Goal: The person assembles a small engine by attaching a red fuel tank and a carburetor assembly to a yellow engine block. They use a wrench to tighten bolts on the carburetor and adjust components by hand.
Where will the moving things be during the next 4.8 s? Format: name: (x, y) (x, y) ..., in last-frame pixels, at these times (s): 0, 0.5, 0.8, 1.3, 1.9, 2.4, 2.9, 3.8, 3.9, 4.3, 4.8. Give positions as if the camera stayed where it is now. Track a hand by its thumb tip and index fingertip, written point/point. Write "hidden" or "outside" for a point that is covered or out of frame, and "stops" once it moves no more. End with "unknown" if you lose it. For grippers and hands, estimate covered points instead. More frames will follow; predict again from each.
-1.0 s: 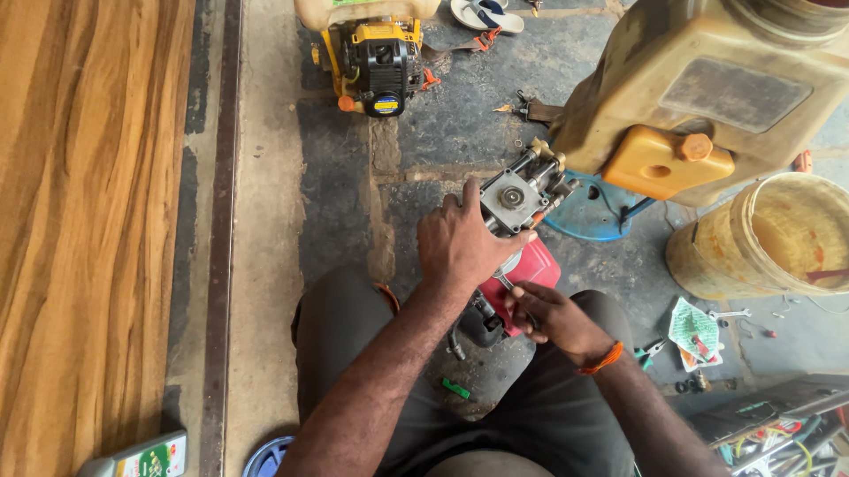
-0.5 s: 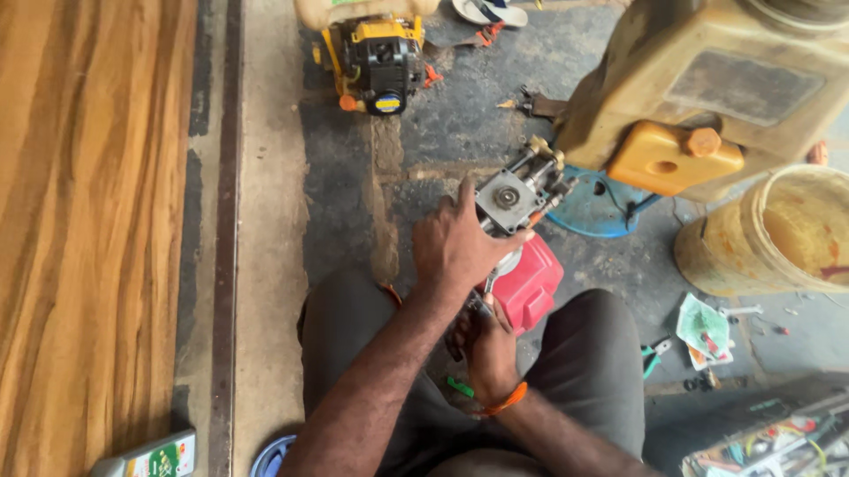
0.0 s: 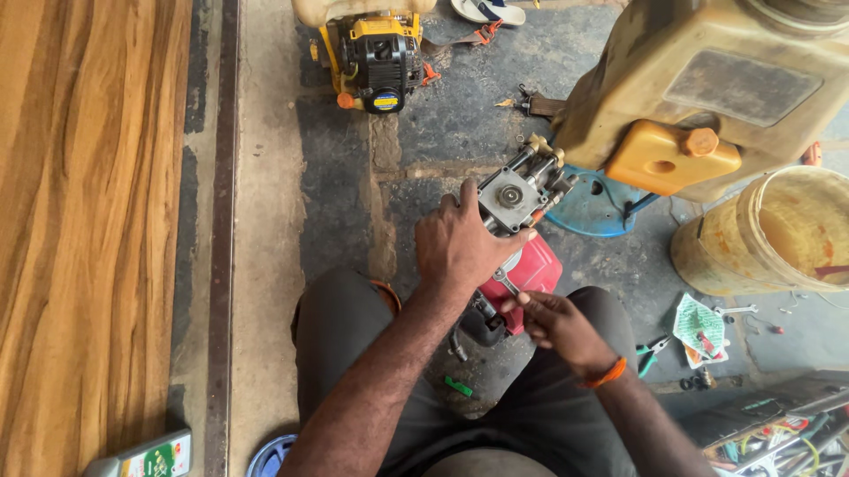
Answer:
small steel wrench: (516, 293) (507, 293) (484, 298) (514, 294) (506, 292) (487, 310) (522, 289) (499, 285) (490, 287) (493, 313) (519, 284)
right hand: (526, 296)/(507, 312) (514, 296)/(504, 314) (471, 312)/(463, 311) (523, 298)/(508, 317) (511, 294)/(506, 314) (486, 320)/(471, 326) (530, 291)/(519, 318) (501, 288)/(480, 291) (495, 293)/(478, 289) (502, 318)/(481, 325) (529, 287)/(513, 306)

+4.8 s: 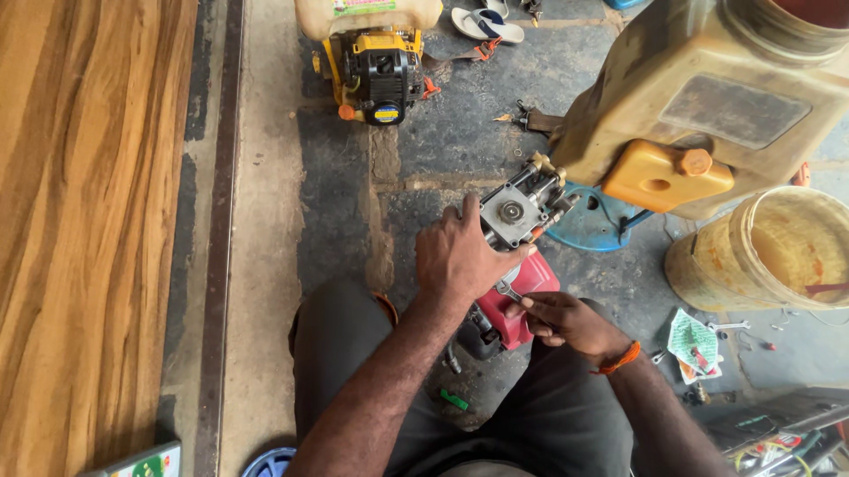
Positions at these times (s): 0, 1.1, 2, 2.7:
small steel wrench: (517, 298) (492, 305) (521, 300) (502, 297)
left hand: (528, 251)/(471, 199) (527, 250)/(472, 180) (528, 250)/(474, 196) (530, 251)/(473, 190)
right hand: (526, 301)/(510, 320) (493, 315)/(479, 306) (513, 290)/(510, 316) (505, 292)/(503, 317)

